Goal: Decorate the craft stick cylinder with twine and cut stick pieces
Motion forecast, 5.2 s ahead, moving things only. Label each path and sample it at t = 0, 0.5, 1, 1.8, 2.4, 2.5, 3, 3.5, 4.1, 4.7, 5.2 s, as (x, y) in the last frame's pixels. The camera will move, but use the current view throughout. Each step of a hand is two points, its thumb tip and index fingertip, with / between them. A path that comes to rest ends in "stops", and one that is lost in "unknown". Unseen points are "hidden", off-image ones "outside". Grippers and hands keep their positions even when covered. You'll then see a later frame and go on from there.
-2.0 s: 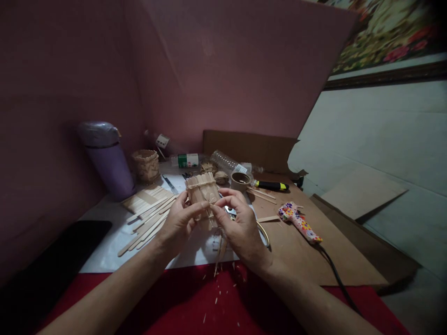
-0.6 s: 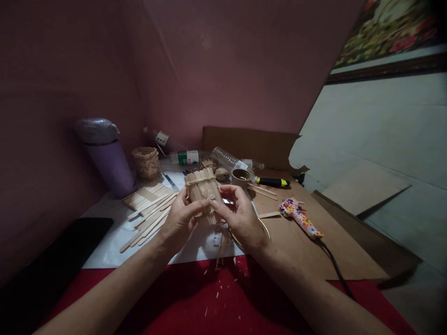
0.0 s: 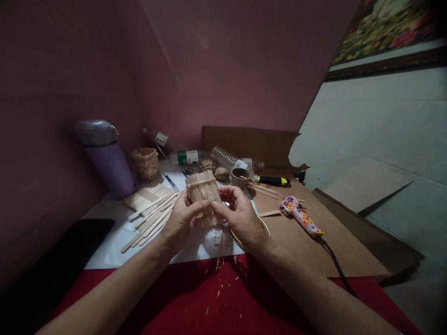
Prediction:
craft stick cylinder with twine: (204, 195) (200, 195) (205, 198) (205, 198) (203, 197) (204, 197) (200, 196) (186, 187) (198, 190) (206, 195) (214, 200)
floral hot glue gun: (300, 214) (300, 214) (300, 214) (300, 214) (300, 214) (300, 214) (300, 214) (300, 214) (297, 210) (308, 203) (305, 217)
small cut stick piece: (212, 203) hidden hidden hidden (210, 201) (210, 201) (218, 196) (213, 214) hidden hidden hidden
left hand: (213, 199)/(207, 186) (206, 194)/(204, 186) (213, 199)/(209, 189) (212, 201)/(208, 188) (212, 199)/(206, 188) (213, 199)/(207, 187) (207, 196)/(202, 185) (190, 187)/(188, 179) (199, 190)/(204, 181) (204, 195)/(210, 184) (211, 205)/(218, 189)
right hand: (212, 200)/(218, 192) (217, 195)/(216, 193) (211, 200)/(217, 192) (214, 198)/(216, 192) (215, 202)/(215, 204) (215, 202)/(215, 204) (217, 196)/(219, 202) (218, 209)/(215, 214) (286, 214)/(294, 208) (297, 203)/(305, 212) (294, 221)/(294, 250)

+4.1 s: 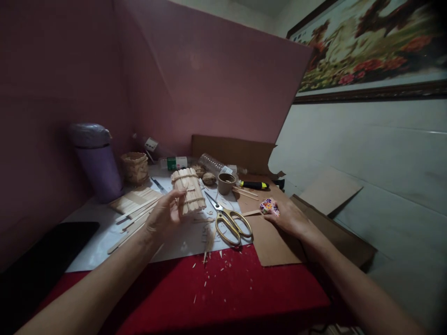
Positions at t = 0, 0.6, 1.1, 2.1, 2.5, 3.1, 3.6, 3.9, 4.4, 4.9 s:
craft stick cylinder with twine: (188, 191) (195, 195) (202, 198) (206, 203) stops
floral hot glue gun: (274, 209) (281, 201) (271, 204) (243, 212) (243, 214) (242, 213) (244, 212) (243, 213) (243, 212) (246, 211)
left hand: (189, 190)/(193, 184) (193, 194)/(199, 186) (200, 202)/(206, 189) (205, 208)/(210, 192) stops
right hand: (266, 214)/(272, 208) (273, 202)/(280, 210) (265, 209)/(267, 233) (233, 220)/(252, 252) (232, 223)/(254, 249) (231, 223)/(252, 247) (234, 221)/(255, 251) (233, 222)/(254, 250) (233, 221)/(254, 249) (235, 219)/(255, 247)

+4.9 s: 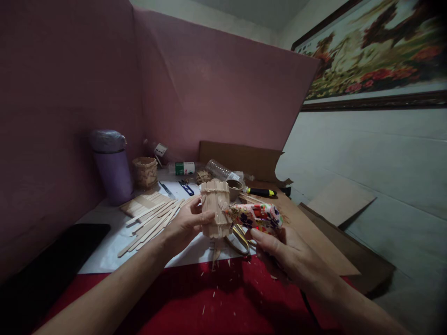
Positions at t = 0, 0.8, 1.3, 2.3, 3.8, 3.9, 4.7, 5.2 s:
craft stick cylinder with twine: (216, 208) (216, 207) (215, 207) (216, 206) (215, 206) (215, 206) (214, 204) (208, 198)
floral hot glue gun: (260, 219) (260, 218) (261, 217) (261, 216) (259, 215) (259, 215) (300, 198) (285, 224)
left hand: (216, 213)/(220, 198) (216, 212)/(219, 197) (216, 212)/(218, 195) (214, 210)/(217, 196) (213, 210)/(217, 196) (214, 210)/(216, 196) (211, 204)/(216, 195) (205, 198)/(211, 189)
right hand: (248, 227)/(268, 257) (248, 227)/(269, 259) (249, 225)/(270, 258) (250, 226)/(271, 258) (246, 224)/(269, 257) (246, 224)/(269, 258) (287, 201)/(283, 220) (282, 223)/(281, 223)

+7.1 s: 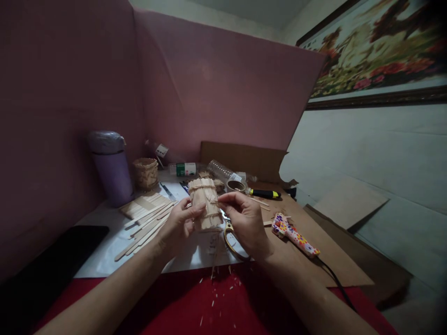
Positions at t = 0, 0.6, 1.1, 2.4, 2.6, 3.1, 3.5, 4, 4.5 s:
left hand: (208, 205)/(206, 195) (210, 205)/(203, 195) (211, 207)/(204, 194) (214, 209)/(205, 195) stops
right hand: (220, 203)/(217, 202) (215, 207)/(218, 207) (215, 205)/(220, 205) (216, 206)/(217, 211) (218, 206)/(219, 211) (216, 208)/(220, 212) stops

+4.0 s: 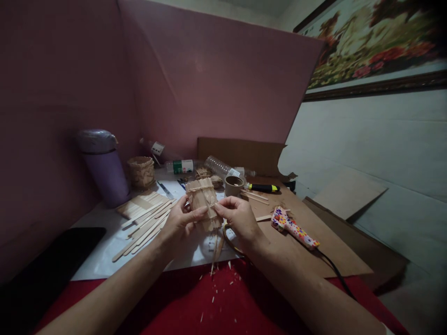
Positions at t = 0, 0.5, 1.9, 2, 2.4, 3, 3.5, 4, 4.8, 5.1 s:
left hand: (212, 208)/(203, 193) (212, 208)/(204, 193) (210, 207)/(205, 192) (211, 208)/(206, 193) (210, 209)/(205, 193) (206, 203)/(205, 190) (205, 201)/(200, 189) (205, 201)/(199, 190) (206, 204)/(202, 191) (207, 205)/(202, 192)
right hand: (212, 204)/(218, 208) (212, 205)/(220, 208) (217, 206)/(213, 210) (218, 205)/(213, 210) (217, 205)/(214, 215) (223, 197)/(224, 190) (207, 205)/(217, 191) stops

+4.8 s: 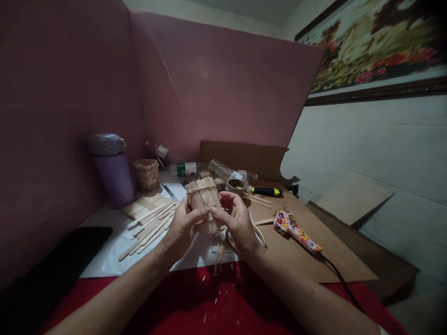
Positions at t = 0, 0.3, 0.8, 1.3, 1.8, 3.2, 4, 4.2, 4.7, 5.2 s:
right hand: (212, 208)/(220, 195) (211, 209)/(220, 194) (213, 208)/(221, 193) (212, 207)/(221, 192) (210, 210)/(220, 194) (220, 201)/(222, 193) (219, 201)/(219, 194) (219, 201)/(219, 194) (216, 202)/(217, 194) (217, 204)/(219, 195)

